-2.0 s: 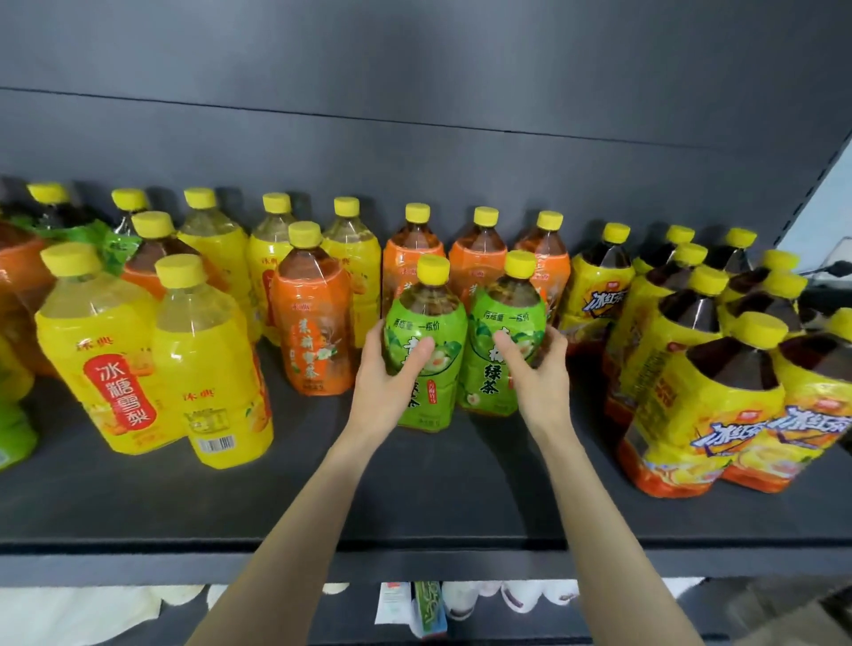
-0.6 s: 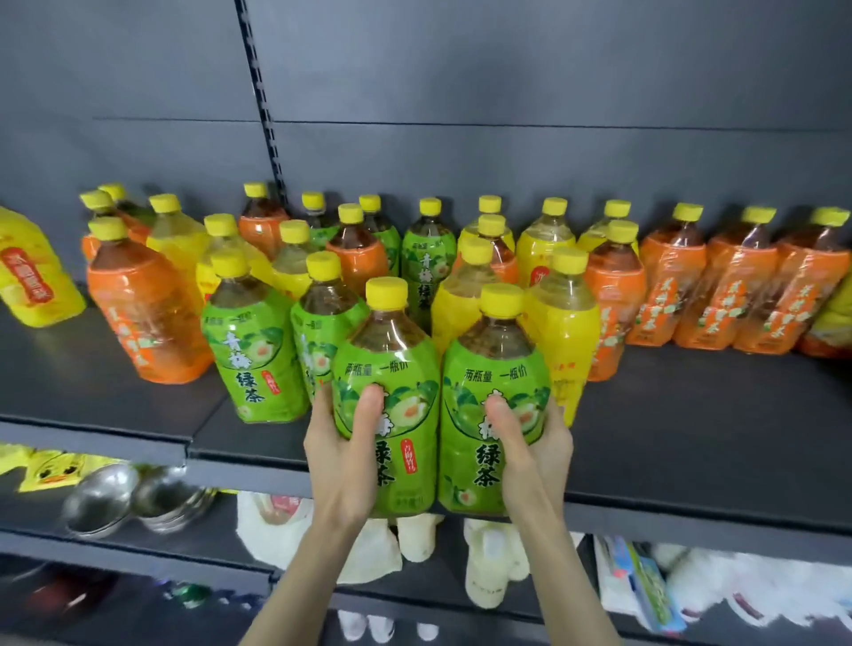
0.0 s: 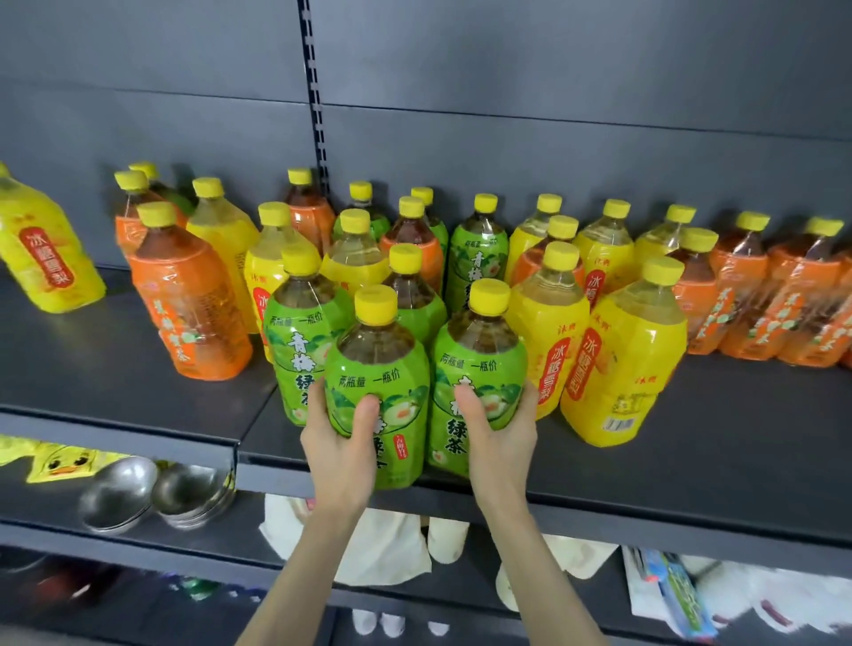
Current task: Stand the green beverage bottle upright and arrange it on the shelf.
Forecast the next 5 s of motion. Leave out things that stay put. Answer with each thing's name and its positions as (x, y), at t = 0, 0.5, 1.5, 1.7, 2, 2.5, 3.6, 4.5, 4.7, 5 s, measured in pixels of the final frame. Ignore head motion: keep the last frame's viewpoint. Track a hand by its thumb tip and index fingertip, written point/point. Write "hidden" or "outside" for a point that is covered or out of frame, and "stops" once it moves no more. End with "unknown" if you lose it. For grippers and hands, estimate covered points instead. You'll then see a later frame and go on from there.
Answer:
green plum tea bottle: (377, 393) (379, 357) stops
green plum tea bottle: (478, 384) (471, 358) (457, 353) stops
yellow pear drink bottle: (546, 330) (546, 330) (546, 330) (546, 330) (553, 323) (603, 367) (595, 359) stops
yellow pear drink bottle: (626, 357) (626, 357) (626, 357) (626, 357) (622, 357) (683, 374) (695, 372) stops
orange jasmine tea bottle: (539, 260) (539, 260) (539, 260) (539, 260) (539, 260) (539, 260) (546, 307) (686, 143) (847, 72) outside
orange jasmine tea bottle: (692, 286) (692, 286) (692, 286) (692, 286) (692, 286) (692, 286) (679, 292) (846, 178) outside outside
left hand: (369, 399)/(342, 359) (389, 363)/(347, 335) (425, 389)/(425, 376) (535, 364)/(525, 339) (590, 281)/(535, 248) (649, 287)/(597, 273) (586, 217)/(560, 229) (755, 8)/(708, 34) outside outside
right hand: (449, 385)/(495, 359) (434, 369)/(495, 349) (563, 380)/(580, 378) (633, 354)/(660, 348) (615, 338)/(664, 313) (708, 358)/(740, 327) (697, 234)/(685, 235) outside outside outside

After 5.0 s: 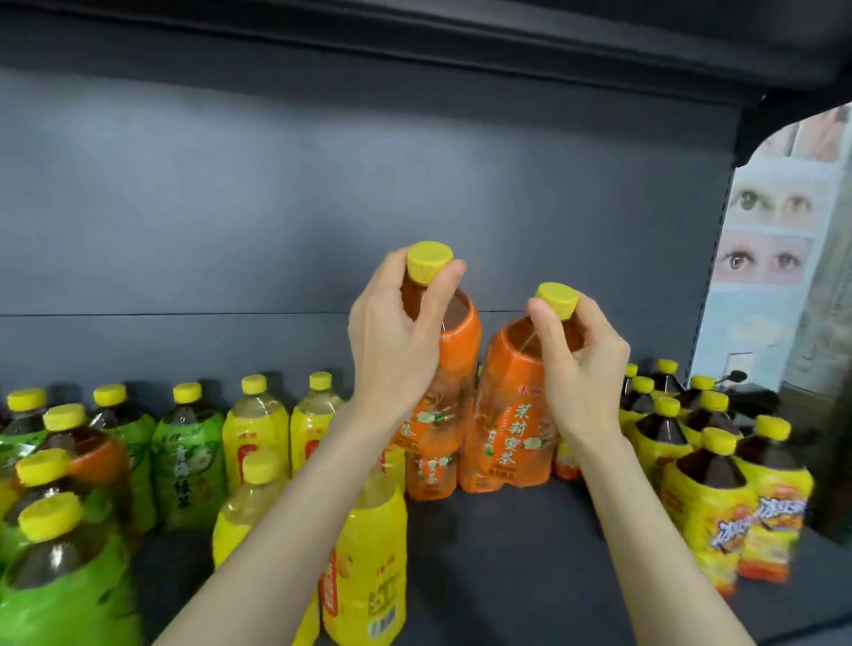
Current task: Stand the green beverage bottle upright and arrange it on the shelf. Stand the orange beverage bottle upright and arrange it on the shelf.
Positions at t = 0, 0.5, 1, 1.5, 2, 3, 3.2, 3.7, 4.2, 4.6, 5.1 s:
orange jasmine tea bottle: (437, 360) (545, 486) (523, 490) (496, 473) (492, 463) (486, 466) stops
orange jasmine tea bottle: (522, 393) (617, 482) (584, 480) (564, 464) (555, 456) (544, 439) stops
left hand: (450, 259)/(445, 260) (559, 392)/(527, 391) (528, 411)/(502, 415) (511, 453)/(456, 443) (510, 456)/(454, 442) outside outside outside outside outside outside
right hand: (540, 297)/(534, 300) (602, 397)/(596, 406) (574, 410)/(567, 414) (566, 440)/(578, 417) (557, 433)/(568, 414) outside outside outside outside outside outside

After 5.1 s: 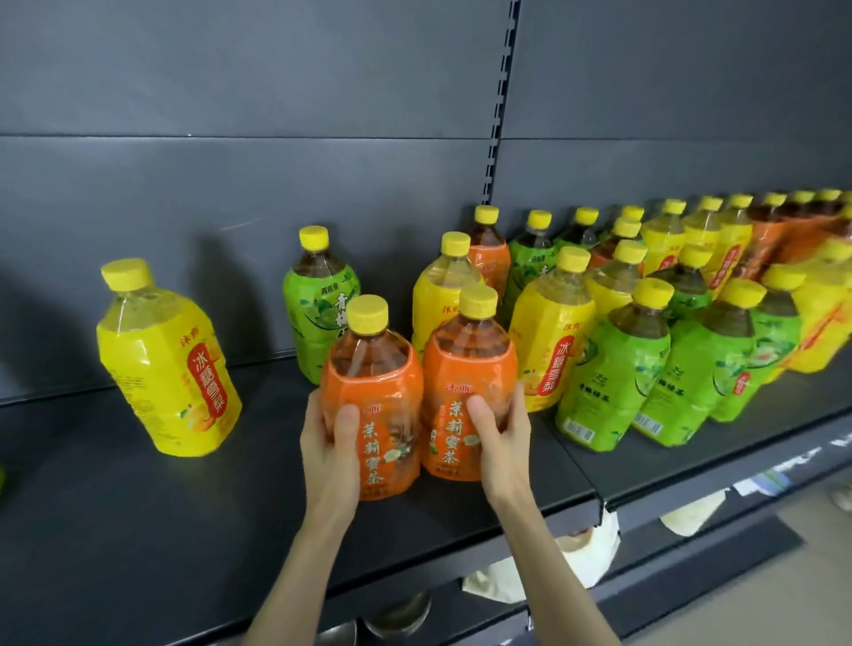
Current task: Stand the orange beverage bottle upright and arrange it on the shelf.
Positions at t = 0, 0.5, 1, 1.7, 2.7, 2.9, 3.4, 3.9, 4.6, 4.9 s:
orange jasmine tea bottle: (373, 400) (568, 410) outside outside (835, 291) (826, 291) (822, 283) (822, 283) (822, 283) hidden
orange jasmine tea bottle: (469, 386) (652, 408) outside outside (801, 296) (796, 294) (791, 294) (791, 294) (791, 294) hidden
left hand: (360, 408)/(353, 373) (568, 396)/(550, 378) outside outside outside/(847, 280) outside/(837, 279) outside outside (830, 378)/(825, 381) (693, 293)/(695, 298)
right hand: (462, 399)/(485, 362) (768, 433)/(693, 395) outside outside outside outside outside outside (845, 344)/(833, 337) (791, 258)/(764, 253)

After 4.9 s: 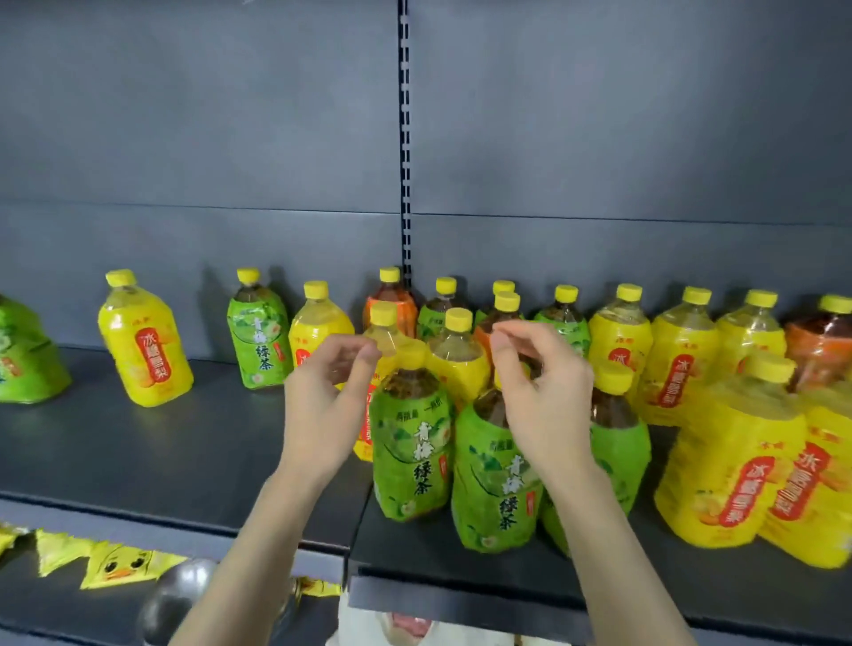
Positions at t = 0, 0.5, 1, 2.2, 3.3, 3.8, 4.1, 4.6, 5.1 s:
orange jasmine tea bottle: (391, 300) (391, 300) (388, 321) (217, 163) (134, 395) (122, 399) (183, 428) outside outside
orange jasmine tea bottle: (502, 324) (502, 324) (500, 336) (321, 153) (190, 404) (191, 422) (269, 484) outside outside
left hand: (374, 344)/(381, 350) (395, 255)/(390, 249) (404, 273)/(395, 272) (216, 67)/(205, 51) (138, 363)/(144, 341) (82, 404)/(134, 391) (134, 425)/(200, 416) outside outside
right hand: (497, 332)/(489, 324) (469, 284)/(484, 275) (483, 313)/(500, 296) (315, 23)/outside (176, 377)/(233, 340) (164, 416)/(231, 398) (239, 480)/(312, 456) outside outside

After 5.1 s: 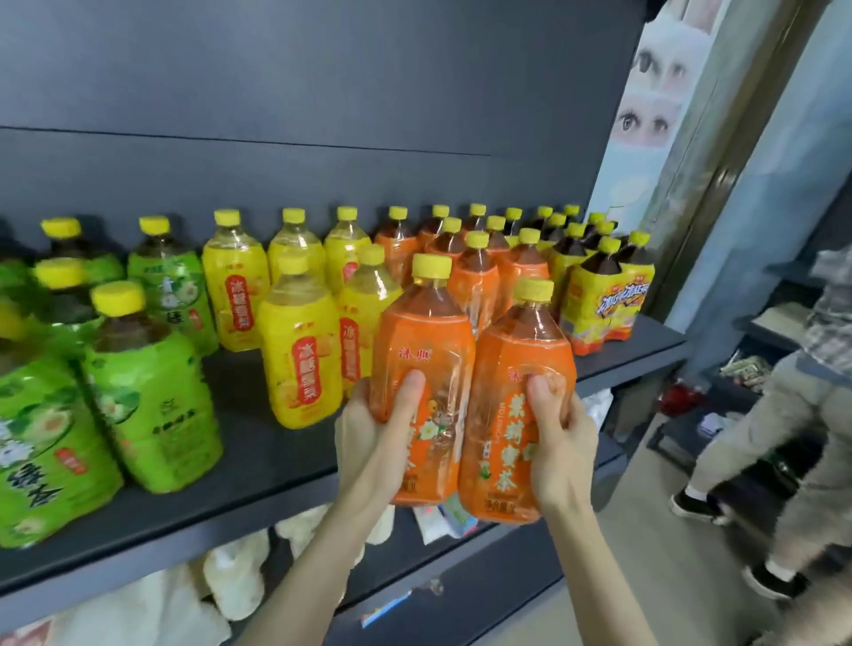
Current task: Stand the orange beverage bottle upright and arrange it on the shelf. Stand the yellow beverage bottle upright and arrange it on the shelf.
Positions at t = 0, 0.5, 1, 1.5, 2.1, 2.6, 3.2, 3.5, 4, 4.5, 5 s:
green plum tea bottle: (150, 397) (150, 397) (150, 397) (150, 397) (150, 397) (150, 397) (150, 397) (150, 397) (150, 397) (150, 397) (161, 382)
yellow pear drink bottle: (300, 346) (300, 346) (300, 346) (300, 346) (300, 346) (300, 346) (306, 333) (302, 312) (296, 299) stops
yellow pear drink bottle: (366, 320) (366, 320) (366, 320) (366, 320) (366, 320) (366, 320) (377, 322) (366, 303) (357, 292) stops
orange jasmine tea bottle: (421, 384) (475, 316) (467, 316) (470, 311) (478, 323) stops
orange jasmine tea bottle: (516, 402) (552, 313) (534, 303) (526, 299) (528, 302) (528, 302) (528, 302) (528, 302) (528, 302) (528, 302) hidden
left hand: (419, 372)/(404, 357) (493, 307)/(454, 311) (498, 314)/(448, 320) (496, 310)/(444, 308) (480, 335)/(462, 332) (348, 360)/(356, 360) (318, 338)/(259, 316) (308, 317)/(258, 297) (306, 310)/(252, 292) (248, 372)/(252, 368) (7, 421)/outside
right hand: (532, 382)/(520, 386) (558, 298)/(547, 304) (537, 305)/(531, 291) (523, 297)/(527, 285) (545, 315)/(548, 299) (446, 331)/(435, 324) (371, 316)/(405, 290) (365, 297)/(393, 272) (353, 289)/(383, 264) (319, 333)/(316, 329) (100, 380)/(200, 319)

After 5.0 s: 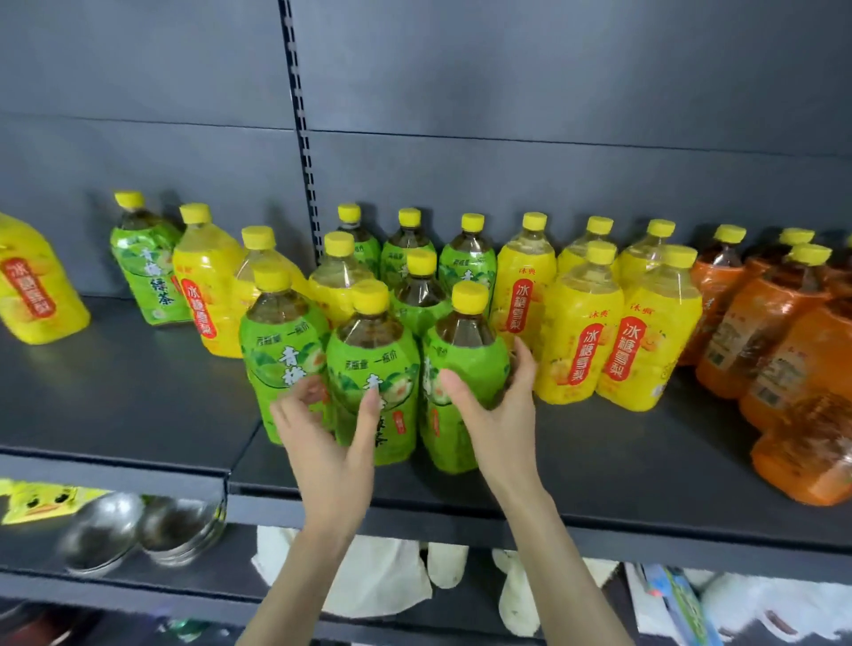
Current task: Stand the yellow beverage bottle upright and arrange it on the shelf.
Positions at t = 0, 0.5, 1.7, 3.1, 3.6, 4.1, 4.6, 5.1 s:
green plum tea bottle: (374, 380) (390, 385) (395, 360) stops
green plum tea bottle: (463, 380) (481, 393) (475, 349) stops
yellow pear drink bottle: (264, 273) (264, 273) (264, 273) (155, 309) (47, 322) (52, 351) (91, 448) (428, 603)
yellow pear drink bottle: (338, 282) (338, 282) (338, 282) (262, 298) (136, 330) (149, 346) (232, 455) outside
left hand: (373, 386)/(323, 367) (394, 393)/(344, 346) (366, 382)/(362, 367) (146, 227)/(167, 226) (32, 243)/(38, 235) outside/(39, 338) outside/(97, 449) (411, 584)/(402, 608)
right hand: (436, 372)/(506, 328) (442, 393)/(516, 370) (450, 396)/(472, 378) (238, 241)/(261, 226) (109, 252)/(142, 243) (73, 342)/(180, 311) (142, 467)/(252, 414) outside/(635, 638)

